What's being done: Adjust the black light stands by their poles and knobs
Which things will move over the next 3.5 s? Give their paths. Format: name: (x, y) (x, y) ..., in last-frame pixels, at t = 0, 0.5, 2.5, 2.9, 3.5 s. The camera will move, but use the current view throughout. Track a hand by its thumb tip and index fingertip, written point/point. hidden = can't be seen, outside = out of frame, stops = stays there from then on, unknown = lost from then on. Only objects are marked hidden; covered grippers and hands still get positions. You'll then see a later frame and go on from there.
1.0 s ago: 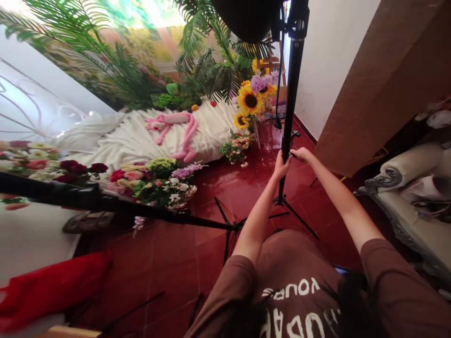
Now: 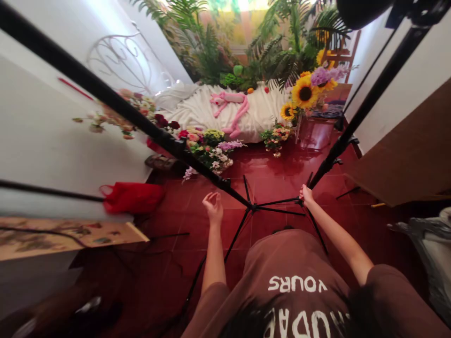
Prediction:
black light stand with lamp head: (338, 150) (327, 160) stops
black light stand: (192, 161) (184, 155) (180, 154) (187, 154) (190, 164)
left hand: (218, 195)/(212, 194) (201, 176)/(214, 175) (194, 179)/(211, 170) (204, 177)/(213, 174) (200, 177)/(217, 178)
right hand: (302, 183)/(302, 188) (229, 179)/(224, 189) (183, 178)/(188, 173) unknown

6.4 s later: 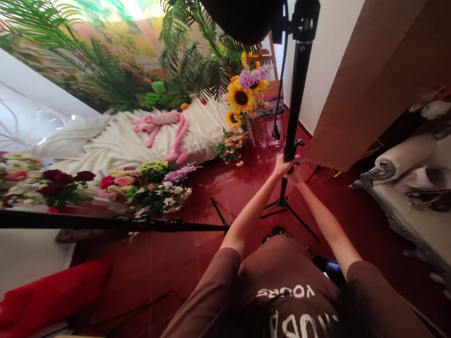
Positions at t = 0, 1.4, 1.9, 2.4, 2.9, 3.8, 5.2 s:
black light stand with lamp head: (290, 143) (309, 153) (309, 154) (309, 151) (310, 146) (319, 120) (317, 120)
left hand: (302, 159)/(293, 163) (304, 169)/(305, 167) (306, 170)/(305, 169) (304, 169)/(305, 168) (309, 175)/(299, 160) (303, 170)/(304, 166) (304, 170)/(304, 166)

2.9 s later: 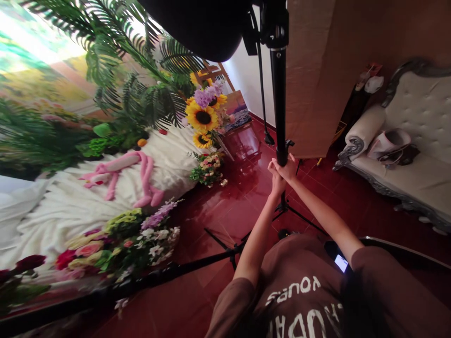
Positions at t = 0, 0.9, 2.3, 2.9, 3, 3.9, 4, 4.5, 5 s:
black light stand with lamp head: (281, 143) (280, 117) stops
left hand: (290, 169)/(276, 159) (283, 167)/(283, 163) stops
right hand: (272, 159)/(272, 162) (284, 170)/(283, 154) (288, 159)/(292, 168) (293, 159)/(292, 163) (292, 158)/(292, 162) (293, 162)/(286, 162) (293, 162)/(286, 163) unknown

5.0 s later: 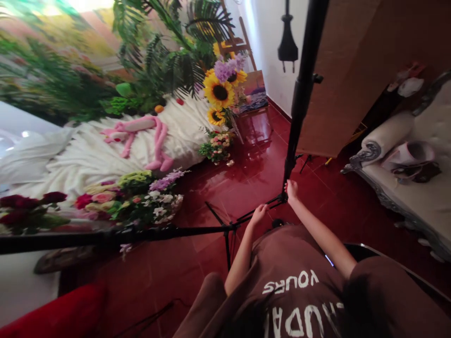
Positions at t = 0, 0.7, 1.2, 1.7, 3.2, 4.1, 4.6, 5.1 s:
black light stand with lamp head: (300, 103) (289, 158) stops
black light stand: (144, 235) (50, 248) (61, 248) (69, 243) (4, 239) (38, 221) (47, 216) (119, 237)
left hand: (269, 203)/(269, 206) (140, 237)/(143, 231) (143, 234)/(144, 231) (142, 237)/(146, 232) (31, 255)/(58, 240) (119, 232)/(116, 231) (132, 230)/(126, 229) (234, 233)/(234, 236)
right hand: (288, 176)/(287, 181) (198, 219)/(194, 226) (160, 225)/(175, 226) (155, 234)/(172, 226) (159, 234)/(165, 233) (156, 230)/(172, 236) (158, 238)/(179, 246) (239, 214)/(244, 217)

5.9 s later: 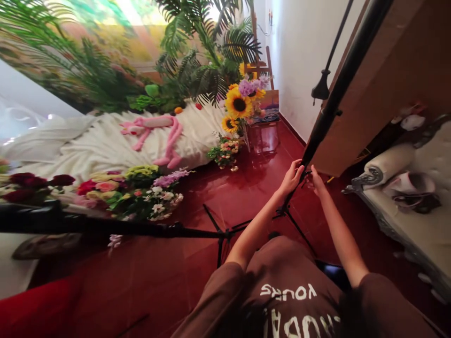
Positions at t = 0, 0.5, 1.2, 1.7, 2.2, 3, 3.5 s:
black light stand with lamp head: (321, 127) (321, 127) (321, 125) (327, 123) (315, 143) (311, 154) (310, 156)
left hand: (303, 166)/(304, 160) (305, 166)/(305, 169) (306, 165)/(307, 169) (307, 165)/(307, 169) (311, 177)/(301, 162) (306, 177)/(302, 167) (307, 176)/(303, 170)
right hand: (311, 164)/(307, 176) (309, 171)/(307, 171) (311, 165)/(310, 171) (321, 132)/(320, 120) unknown

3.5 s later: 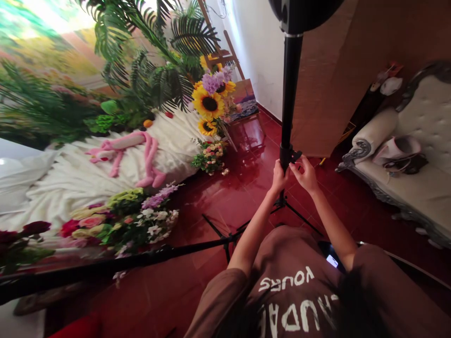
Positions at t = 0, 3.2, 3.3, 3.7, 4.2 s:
black light stand with lamp head: (285, 146) (273, 180) stops
black light stand: (127, 264) (28, 266) (28, 263) (25, 261) (21, 264)
left hand: (290, 166)/(285, 161) (110, 273)/(134, 254) (111, 272)/(135, 255) (109, 274)/(134, 258) (113, 272)/(137, 259)
right hand: (291, 164)/(291, 155) (172, 245)/(173, 261) (165, 244)/(163, 263) (155, 250)/(173, 248) (143, 255)/(148, 248)

